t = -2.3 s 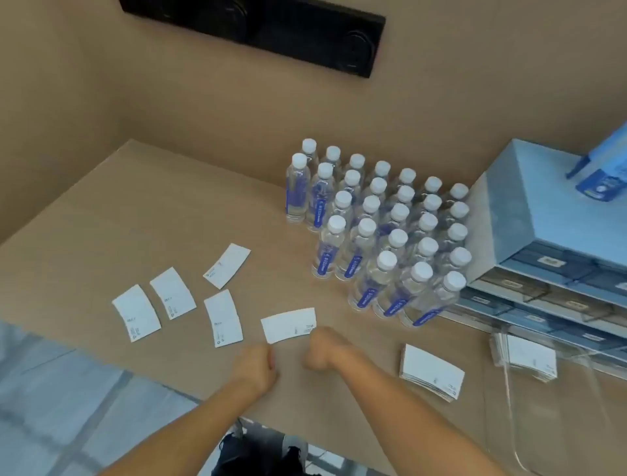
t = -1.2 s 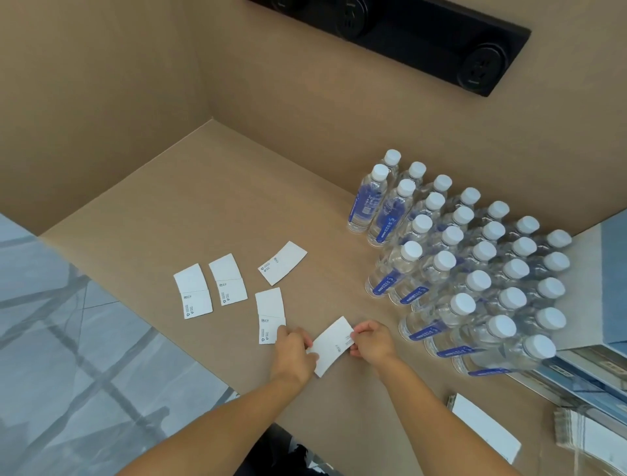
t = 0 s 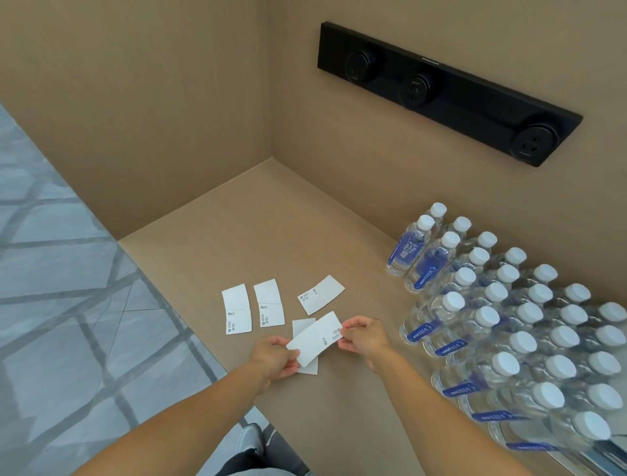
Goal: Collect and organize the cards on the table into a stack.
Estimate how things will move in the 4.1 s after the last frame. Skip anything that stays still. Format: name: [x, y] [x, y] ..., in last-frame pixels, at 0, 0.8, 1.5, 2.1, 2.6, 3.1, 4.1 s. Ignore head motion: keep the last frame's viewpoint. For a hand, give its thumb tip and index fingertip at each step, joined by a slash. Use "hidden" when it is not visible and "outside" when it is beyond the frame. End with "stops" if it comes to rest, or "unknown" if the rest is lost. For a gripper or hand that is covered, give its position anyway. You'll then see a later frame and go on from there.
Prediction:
white card: [315, 339] [274, 334] [241, 303] [244, 312] [247, 319] stops
white card: [268, 302] [268, 302] [268, 302] [268, 302] [268, 302] [272, 301] [236, 293]
left hand: [296, 354]/[290, 344] [260, 354]/[253, 350] [215, 300]/[211, 298] [230, 283]/[236, 283] [238, 285]/[237, 284] [267, 280]/[268, 281] [217, 284]/[229, 278]
right hand: [343, 335]/[342, 330] [299, 316]/[292, 312] [255, 313]/[259, 308] [232, 327]/[221, 337] [234, 328]/[226, 338] [276, 317]/[275, 314] [233, 322]/[235, 316]

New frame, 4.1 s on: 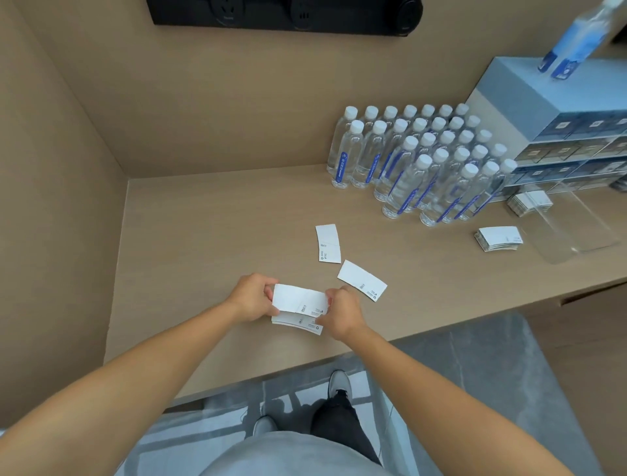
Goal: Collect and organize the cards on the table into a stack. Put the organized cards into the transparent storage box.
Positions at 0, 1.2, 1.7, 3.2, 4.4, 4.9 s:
white card: [300, 300] [293, 316] [296, 314] [293, 321] stops
white card: [362, 280] [362, 280] [362, 280] [360, 278] [366, 284] [332, 287]
left hand: [274, 315]/[278, 299] [273, 324]/[270, 308] [275, 321]/[273, 312] [337, 289]/[337, 253] [355, 283]/[354, 266] [316, 292]/[316, 273]
right hand: [322, 319]/[330, 309] [314, 332]/[321, 312] [320, 325]/[323, 311] [372, 292]/[379, 275] [385, 295]/[388, 282] [352, 301]/[356, 284]

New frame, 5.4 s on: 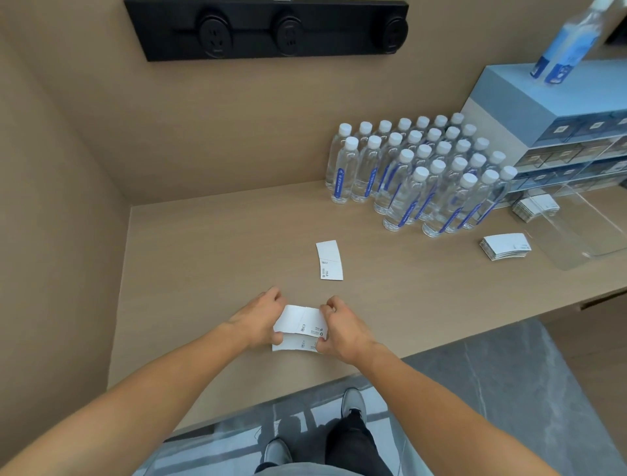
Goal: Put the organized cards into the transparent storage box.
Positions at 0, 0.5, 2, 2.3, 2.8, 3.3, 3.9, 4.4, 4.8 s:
white card: [301, 321] [299, 336] stops
left hand: [280, 333]/[278, 312] [283, 347]/[280, 324] [293, 319]/[284, 301] [307, 283]/[304, 273] [343, 270]/[321, 262] [345, 271]/[321, 269] [338, 274]/[335, 271] [319, 261]/[322, 241] [321, 274]/[319, 257]
right hand: [319, 338]/[325, 314] [321, 347]/[322, 324] [331, 320]/[339, 301] [342, 282]/[347, 271] [355, 258]/[341, 244] [342, 252]/[322, 241] [349, 247]/[343, 246] [345, 275]/[347, 258] [348, 277]/[345, 255]

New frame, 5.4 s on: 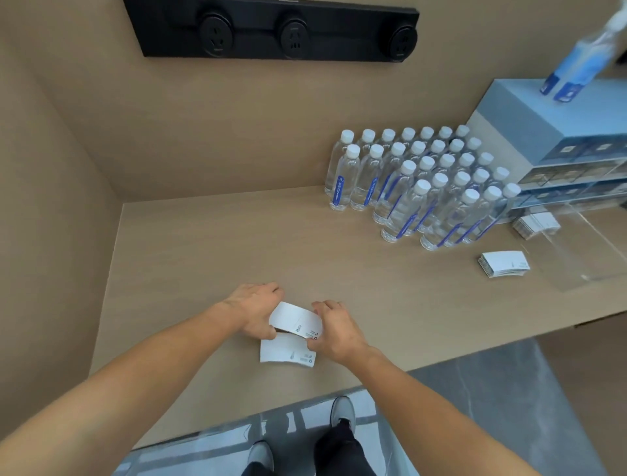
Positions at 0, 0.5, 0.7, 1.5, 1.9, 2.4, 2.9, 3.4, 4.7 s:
white card: [296, 320] [287, 345] [288, 346] [290, 346] [289, 343] [291, 345] [289, 344] [295, 342] [546, 283]
left hand: [274, 329]/[277, 301] [267, 359]/[267, 330] [267, 359]/[267, 333] [269, 357]/[268, 340] [268, 355]/[269, 344] [275, 371]/[263, 342] [275, 360]/[261, 322] [272, 352]/[271, 334] [524, 289]/[514, 271]
right hand: [309, 339]/[314, 302] [306, 356]/[308, 320] [306, 358]/[308, 324] [313, 359]/[311, 334] [315, 355]/[313, 329] [316, 362]/[329, 338] [308, 363]/[322, 328] [315, 359]/[321, 340] [569, 303]/[571, 289]

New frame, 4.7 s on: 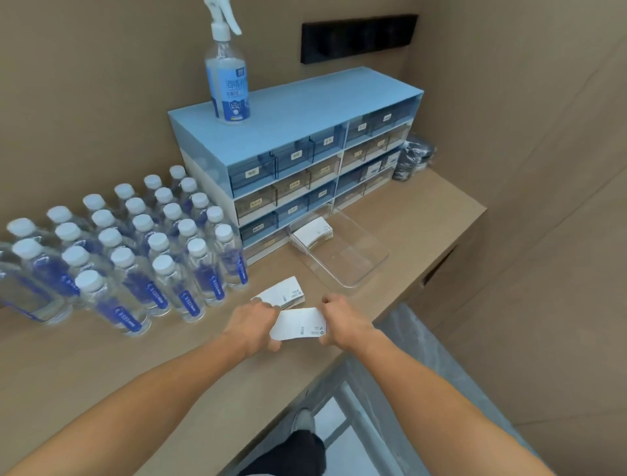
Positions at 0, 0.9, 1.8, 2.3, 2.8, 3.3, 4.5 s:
white card: [299, 323] [279, 289] hidden hidden hidden hidden hidden
stack of white cards: [281, 294] [281, 294] [278, 298] [281, 301] [281, 299] [282, 301] [318, 241]
left hand: [280, 340]/[273, 317] [270, 309]/[255, 298] [271, 313]/[254, 299] [273, 315]/[261, 301] [272, 313]/[260, 297] [277, 317]/[264, 303] [318, 261]/[300, 244]
right hand: [324, 336]/[326, 316] [302, 290]/[295, 276] [301, 301]/[286, 279] [301, 298]/[284, 283] [302, 295]/[284, 280] [301, 297]/[286, 282] [340, 244]/[327, 231]

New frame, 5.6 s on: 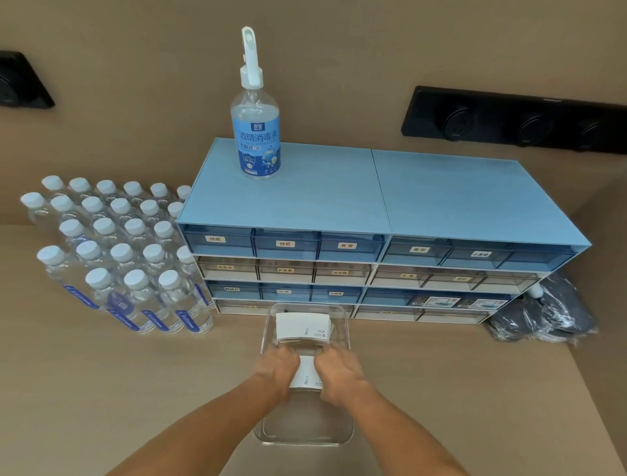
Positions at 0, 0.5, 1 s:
right hand: [330, 382]/[326, 354] [327, 377]/[323, 353] [321, 395]/[323, 349]

